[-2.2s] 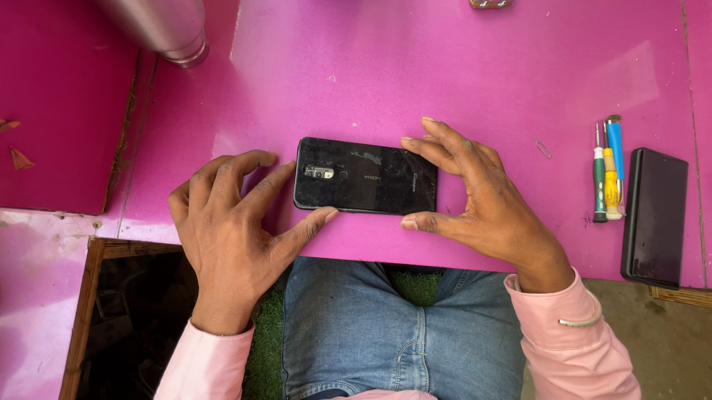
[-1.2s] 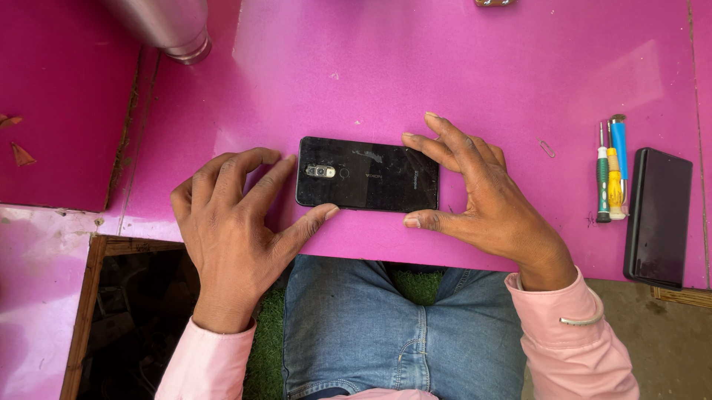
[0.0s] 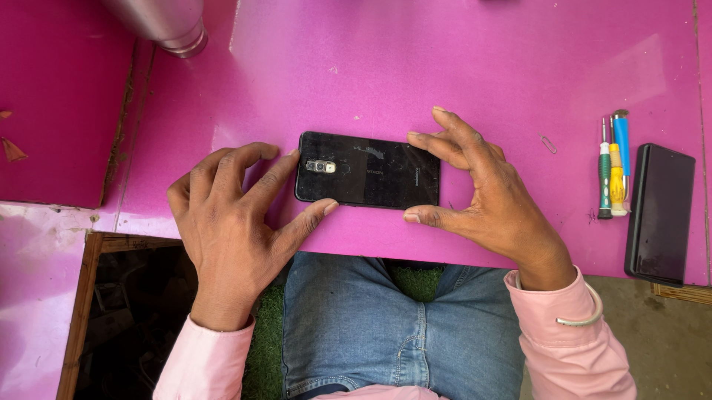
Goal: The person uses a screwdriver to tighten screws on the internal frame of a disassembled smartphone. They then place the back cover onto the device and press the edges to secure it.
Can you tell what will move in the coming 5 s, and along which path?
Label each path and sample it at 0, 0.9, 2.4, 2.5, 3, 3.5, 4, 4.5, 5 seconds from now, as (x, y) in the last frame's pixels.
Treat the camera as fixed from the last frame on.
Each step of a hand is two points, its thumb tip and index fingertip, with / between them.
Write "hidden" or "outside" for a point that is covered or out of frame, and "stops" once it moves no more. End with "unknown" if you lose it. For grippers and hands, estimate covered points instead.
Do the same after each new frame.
black Nokia smartphone: (367, 171) (367, 171) (319, 174) (322, 176) (325, 182) (268, 200) (308, 197) (336, 203) (344, 205)
left hand: (333, 208)/(292, 158) (336, 212)/(291, 155) (304, 201)/(300, 184) (307, 205)/(302, 183) (310, 210)/(302, 186) (217, 206)/(299, 138) (297, 208)/(296, 178) (334, 219)/(329, 198) (339, 222)/(334, 199)
right hand: (407, 221)/(436, 112) (412, 224)/(444, 107) (403, 232)/(442, 155) (410, 222)/(425, 171) (418, 221)/(415, 202) (370, 250)/(340, 256) (360, 258)/(330, 248) (372, 255)/(362, 244) (371, 260)/(401, 192)

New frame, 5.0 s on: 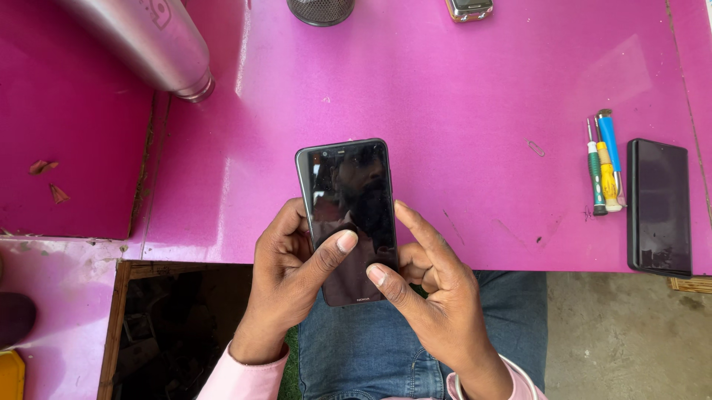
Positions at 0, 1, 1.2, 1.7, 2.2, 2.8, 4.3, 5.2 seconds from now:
black Nokia smartphone: (349, 221) (343, 243) (337, 244) (330, 233) (345, 235) (349, 231) (345, 225) (339, 225)
metal SIM ejector pin: (536, 148) (536, 148) (536, 148) (536, 148) (536, 148) (536, 148) hidden (391, 211)
left hand: (346, 238)/(340, 216) (363, 259)/(306, 162) (360, 260)/(315, 168) (349, 245)/(319, 169) (374, 255)/(319, 162) (371, 247)/(315, 163) (363, 234)/(318, 157) (355, 230)/(307, 160)
right hand: (379, 271)/(402, 204) (394, 268)/(391, 239) (431, 234)/(435, 211) (574, 177)/(590, 166) (401, 261)/(402, 235) (381, 255)/(393, 227) (422, 282)/(439, 236) (399, 219)/(404, 198)

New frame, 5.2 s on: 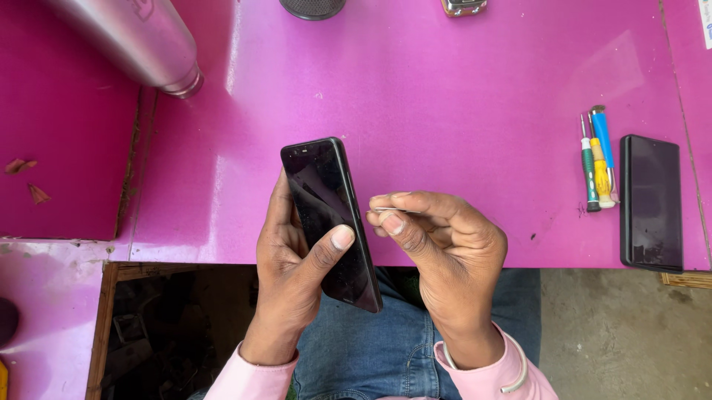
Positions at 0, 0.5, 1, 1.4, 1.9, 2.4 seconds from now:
black Nokia smartphone: (333, 223) (334, 224) (337, 224) (337, 225) (346, 213) (385, 187)
metal SIM ejector pin: (385, 210) (369, 208) (373, 201) (369, 211) (409, 192) (470, 179)
left hand: (349, 228)/(300, 158) (351, 228)/(310, 160) (351, 228)/(306, 158) (352, 229)/(309, 159) (352, 215)/(300, 152) (388, 187)/(336, 130)
right hand: (394, 218)/(399, 196) (384, 218)/(387, 202) (388, 211)/(386, 192) (382, 216)/(377, 204) (416, 201)/(418, 187) (472, 186)/(476, 174)

